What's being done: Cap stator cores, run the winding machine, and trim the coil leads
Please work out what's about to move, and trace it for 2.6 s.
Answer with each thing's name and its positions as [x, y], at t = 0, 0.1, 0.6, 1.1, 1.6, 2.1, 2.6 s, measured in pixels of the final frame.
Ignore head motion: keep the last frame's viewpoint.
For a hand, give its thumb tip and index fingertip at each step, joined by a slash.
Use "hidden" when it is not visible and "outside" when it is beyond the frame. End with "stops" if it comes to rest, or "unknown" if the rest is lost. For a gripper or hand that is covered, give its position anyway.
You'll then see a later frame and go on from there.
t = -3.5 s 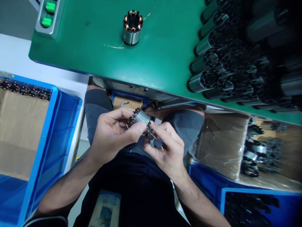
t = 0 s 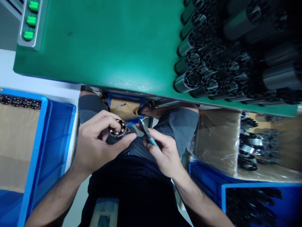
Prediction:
copper-wound stator core: [118, 129] [124, 125] [135, 123] [132, 121] outside [57, 127] [54, 126]
blue-handled wire cutters: [148, 136] [150, 137] [145, 140] [149, 139] [139, 131] [141, 126] [146, 123]
left hand: [131, 131]/[121, 135] [131, 129]/[124, 130] [143, 125]/[137, 126] [140, 122]/[133, 122] [13, 136]/[4, 134] [62, 129]/[59, 126] [53, 128]/[54, 125]
right hand: [145, 143]/[132, 128] [146, 143]/[135, 125] [141, 138]/[142, 118] [139, 138]/[135, 120] [129, 130]/[133, 118] [137, 128]/[140, 125] [140, 123]/[139, 122]

